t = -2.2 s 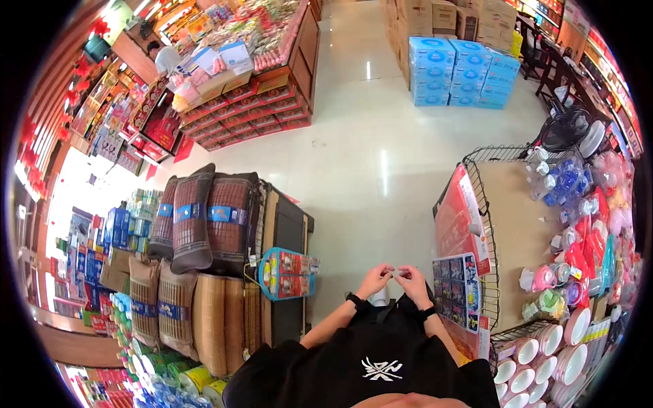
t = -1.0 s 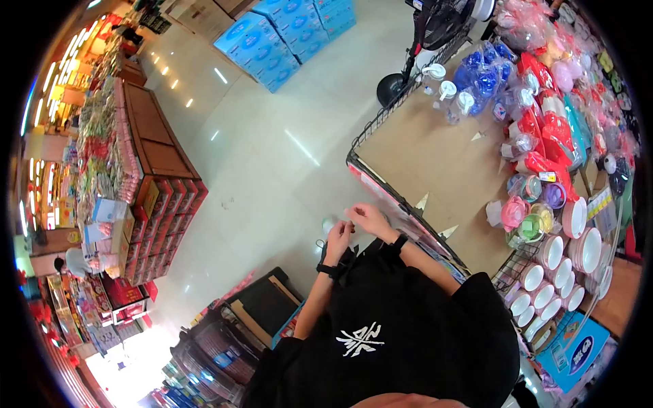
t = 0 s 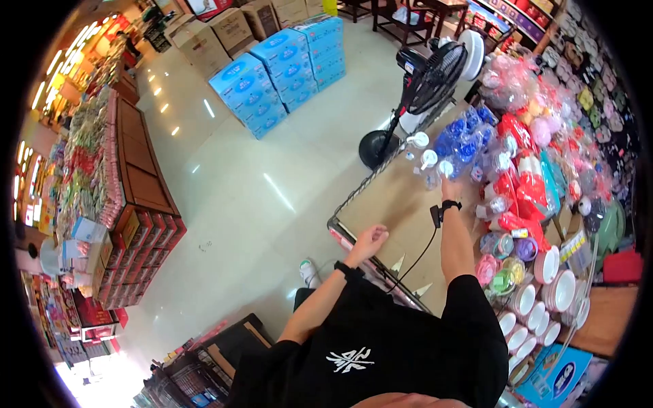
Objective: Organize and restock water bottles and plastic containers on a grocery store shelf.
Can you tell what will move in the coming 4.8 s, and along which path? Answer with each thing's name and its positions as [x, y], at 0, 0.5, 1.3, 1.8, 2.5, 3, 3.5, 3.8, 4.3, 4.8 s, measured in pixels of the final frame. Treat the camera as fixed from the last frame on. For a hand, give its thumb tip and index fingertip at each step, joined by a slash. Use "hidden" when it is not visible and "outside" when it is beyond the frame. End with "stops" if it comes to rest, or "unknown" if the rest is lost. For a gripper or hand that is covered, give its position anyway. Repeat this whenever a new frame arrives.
large clear water bottle in plastic wrap: [440, 173] [438, 181] [367, 259] [333, 281] [318, 316] [315, 363] [317, 396] outside outside outside
left hand: [387, 231]/[386, 226] [374, 234]/[372, 228] [364, 265]/[361, 244] [325, 278]/[323, 273] [313, 318]/[306, 312] [308, 370]/[305, 359] [312, 401]/[310, 392] outside outside outside
right hand: [440, 170]/[452, 177] [447, 178]/[454, 180] [385, 240]/[384, 237] [337, 284]/[333, 266] [316, 323]/[309, 311] [314, 366]/[304, 354] [317, 403]/[305, 393] outside outside outside

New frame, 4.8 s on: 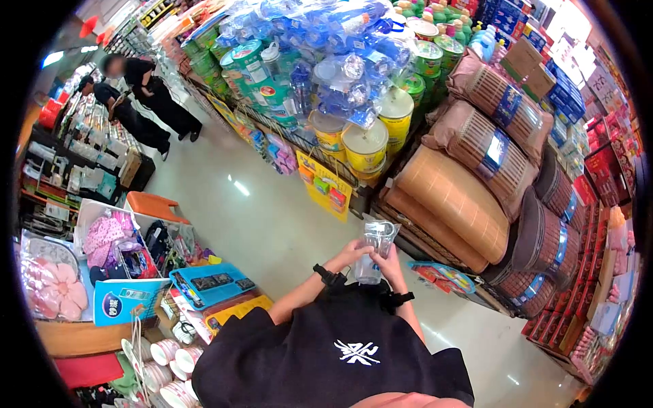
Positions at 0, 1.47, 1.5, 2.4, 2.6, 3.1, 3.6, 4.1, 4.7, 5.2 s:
large clear water bottle in plastic wrap: [374, 250] [263, 184] [263, 183] [236, 110] [240, 98] [222, 69] [212, 63] [226, 55] [243, 44] [248, 43]
left hand: [371, 246]/[372, 241] [258, 181]/[264, 178] [258, 181]/[263, 178] [231, 115]/[238, 104] [233, 102]/[240, 88] [212, 76]/[228, 70] [204, 63]/[218, 62] [216, 59]/[225, 55] [223, 54]/[235, 47] [226, 56]/[236, 47]
right hand: [371, 249]/[380, 240] [255, 183]/[269, 174] [254, 183]/[267, 173] [233, 121]/[245, 106] [235, 112]/[250, 96] [213, 79]/[229, 65] [201, 74]/[225, 60] [217, 59]/[238, 49] [239, 42]/[257, 41] [244, 44]/[263, 42]

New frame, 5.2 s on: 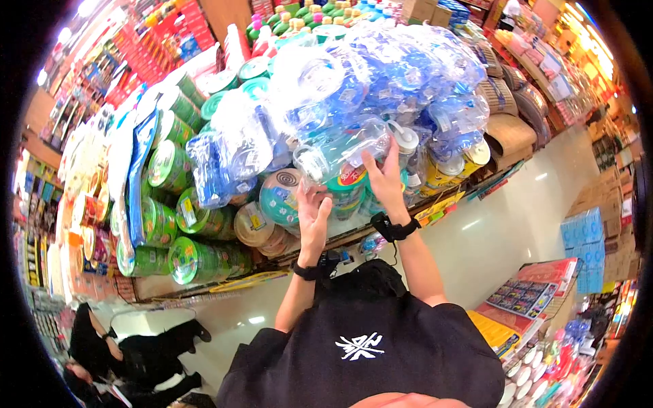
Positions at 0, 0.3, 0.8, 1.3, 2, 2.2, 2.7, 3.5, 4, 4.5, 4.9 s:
left hand: [329, 197]/[307, 174] [329, 202]/[309, 178] [336, 209]/[313, 184] [337, 223]/[325, 203] [373, 253]/[376, 252] [393, 250]/[393, 251] [462, 277]/[456, 280] [501, 291]/[498, 291] [532, 282]/[527, 284] [542, 273]/[539, 272] [554, 270]/[552, 269]
right hand: [366, 151]/[386, 131] [363, 158]/[388, 138] [364, 173]/[390, 153] [366, 200]/[390, 177] [382, 246]/[382, 244] [402, 251]/[404, 246] [473, 280]/[471, 280] [502, 304]/[498, 304] [527, 294]/[528, 295] [538, 280]/[538, 280] [556, 275]/[557, 274]

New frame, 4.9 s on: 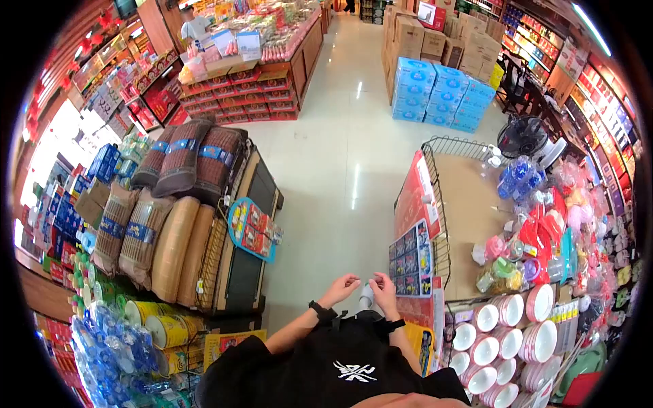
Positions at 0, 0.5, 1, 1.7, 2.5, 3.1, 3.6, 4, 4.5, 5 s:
slim clear water bottle with white lid: [490, 165] [490, 165] [490, 165] [490, 165] [490, 165] [490, 165] [489, 163] [487, 160] [457, 125] [396, 132]
left hand: [359, 280]/[359, 276] [395, 246]/[393, 242] [395, 228]/[393, 225] [376, 179]/[376, 179] [404, 154]/[405, 155] [433, 148]/[433, 150] [422, 142]/[421, 144] [419, 141]/[417, 143] [422, 133]/[422, 133] [389, 133]/[387, 127]
right hand: [370, 279]/[374, 271] [403, 245]/[405, 240] [405, 226]/[408, 222] [376, 179]/[378, 177] [408, 153]/[410, 152] [483, 153]/[486, 159] [489, 154]/[500, 161] [490, 157]/[500, 159] [458, 124]/[468, 121] [396, 123]/[401, 118]

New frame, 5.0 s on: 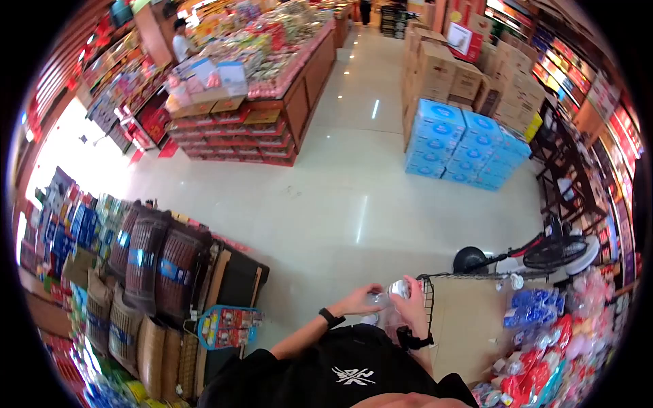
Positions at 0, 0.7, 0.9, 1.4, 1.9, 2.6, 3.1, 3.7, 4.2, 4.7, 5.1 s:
slim clear water bottle with white lid: [388, 296] [307, 296] [293, 301] [265, 310] [250, 303] [243, 287] [221, 307] [201, 355] [202, 382] [186, 392] [160, 394]
left hand: [376, 304]/[378, 283] [301, 295]/[303, 286] [285, 300]/[286, 294] [256, 310]/[259, 304] [238, 301]/[241, 297] [233, 284]/[233, 288] [213, 307]/[212, 309] [194, 359]/[193, 359] [193, 385]/[194, 385] [179, 394]/[181, 393] [152, 395]/[153, 393]
right hand: [389, 292]/[402, 273] [308, 299]/[311, 283] [290, 304]/[293, 289] [262, 316]/[263, 301] [246, 305]/[244, 293] [241, 290]/[233, 281] [217, 310]/[209, 304] [200, 359]/[193, 355] [199, 386]/[192, 380] [181, 396]/[177, 390] [155, 396]/[151, 388]

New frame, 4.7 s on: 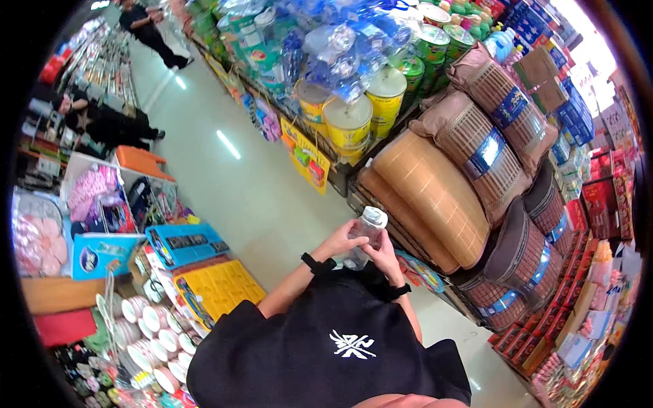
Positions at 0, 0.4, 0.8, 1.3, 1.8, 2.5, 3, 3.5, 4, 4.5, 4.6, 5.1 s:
slim clear water bottle with white lid: [364, 237] [374, 194] [379, 172] [386, 116] [400, 69] [398, 59] [397, 59] [397, 59] [397, 59] [397, 59] [397, 59] hidden
left hand: [366, 237]/[363, 221] [378, 192]/[377, 178] [384, 166]/[382, 158] [369, 117]/[373, 119] [377, 112]/[381, 113] [363, 137]/[368, 140] [349, 139]/[356, 145] [341, 184]/[348, 187] [344, 236]/[347, 237] [330, 318]/[331, 316] [327, 324]/[329, 321] [335, 352]/[333, 351]
right hand: [362, 242]/[371, 225] [375, 197]/[388, 180] [380, 173]/[390, 164] [389, 108]/[396, 106] [390, 70]/[416, 62] [387, 62]/[420, 55] [374, 96]/[395, 95] [340, 183]/[347, 181] [346, 243]/[356, 240] [330, 318]/[330, 314] [326, 328]/[327, 324] [326, 355]/[325, 351]

